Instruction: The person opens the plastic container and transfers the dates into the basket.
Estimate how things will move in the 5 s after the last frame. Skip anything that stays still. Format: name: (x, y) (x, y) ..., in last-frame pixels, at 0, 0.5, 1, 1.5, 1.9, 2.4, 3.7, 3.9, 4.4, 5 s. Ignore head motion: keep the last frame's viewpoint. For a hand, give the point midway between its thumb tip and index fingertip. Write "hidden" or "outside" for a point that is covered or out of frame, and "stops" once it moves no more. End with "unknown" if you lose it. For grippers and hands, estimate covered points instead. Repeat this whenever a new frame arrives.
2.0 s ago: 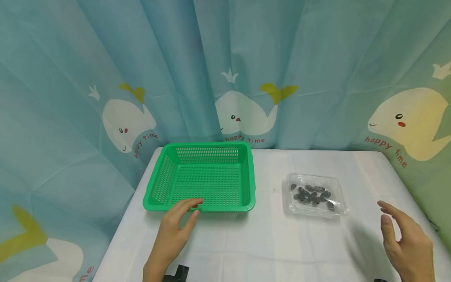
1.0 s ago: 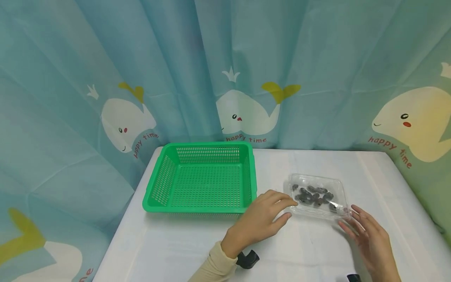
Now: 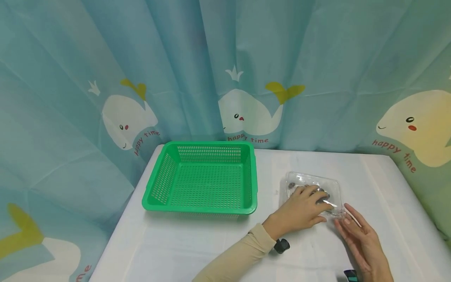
left hand: (331, 215) (330, 214) (329, 215) (329, 213) (328, 210) (329, 208) (344, 215) (344, 215) (345, 220) (343, 222)

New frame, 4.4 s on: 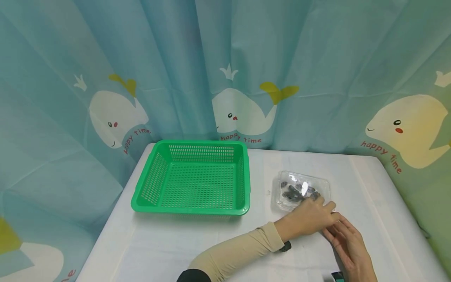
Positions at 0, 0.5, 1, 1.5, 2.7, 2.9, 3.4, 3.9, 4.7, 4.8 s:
left hand: (335, 220) (333, 221) (334, 221) (335, 215) (301, 204) (296, 204) (287, 204) stops

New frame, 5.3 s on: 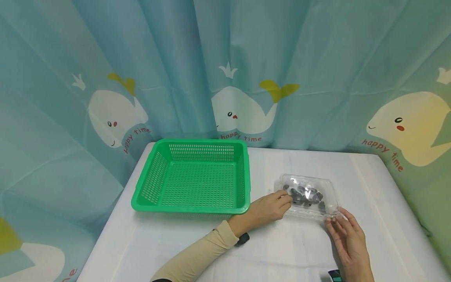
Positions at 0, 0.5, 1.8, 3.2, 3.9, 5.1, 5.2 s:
left hand: (288, 201) (288, 201) (288, 165) (277, 166) (281, 168) (301, 197) (302, 200)

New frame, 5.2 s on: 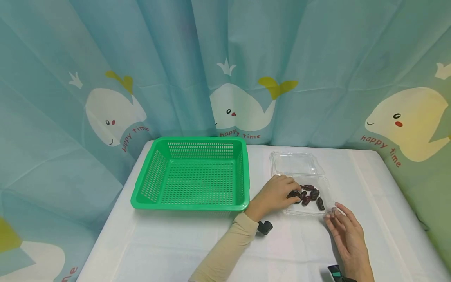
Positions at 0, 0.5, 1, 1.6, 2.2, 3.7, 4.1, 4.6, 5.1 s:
dark brown date: (297, 202) (297, 201) (299, 201) (300, 202) hidden (254, 156) (235, 154) (229, 157) (228, 163)
left hand: (301, 196) (296, 201) (298, 202) (298, 203) (304, 194) (252, 157) (233, 155) (227, 157) (226, 162)

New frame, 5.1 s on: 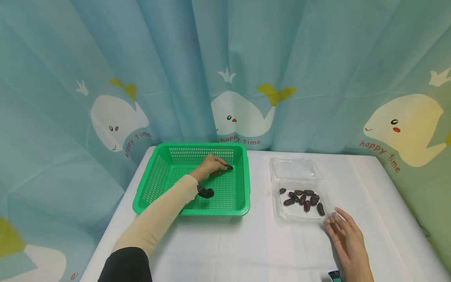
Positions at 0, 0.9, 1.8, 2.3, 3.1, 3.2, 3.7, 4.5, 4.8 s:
left hand: (227, 167) (226, 170) (234, 159) (256, 173) (295, 189) (298, 190) (301, 195) (297, 197) (297, 197)

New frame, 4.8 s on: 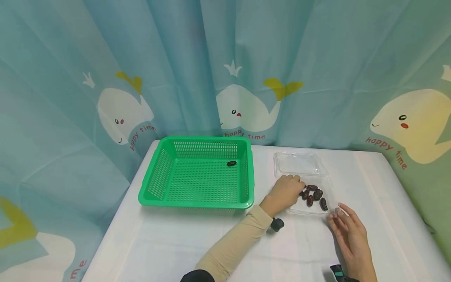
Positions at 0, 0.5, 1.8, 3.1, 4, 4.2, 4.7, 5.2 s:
pair of dark brown dates: hidden hidden (310, 195) (282, 188) (237, 160) (233, 161) (224, 159) (221, 164)
left hand: (300, 192) (301, 193) (314, 199) (283, 181) (238, 155) (232, 155) (223, 154) (222, 159)

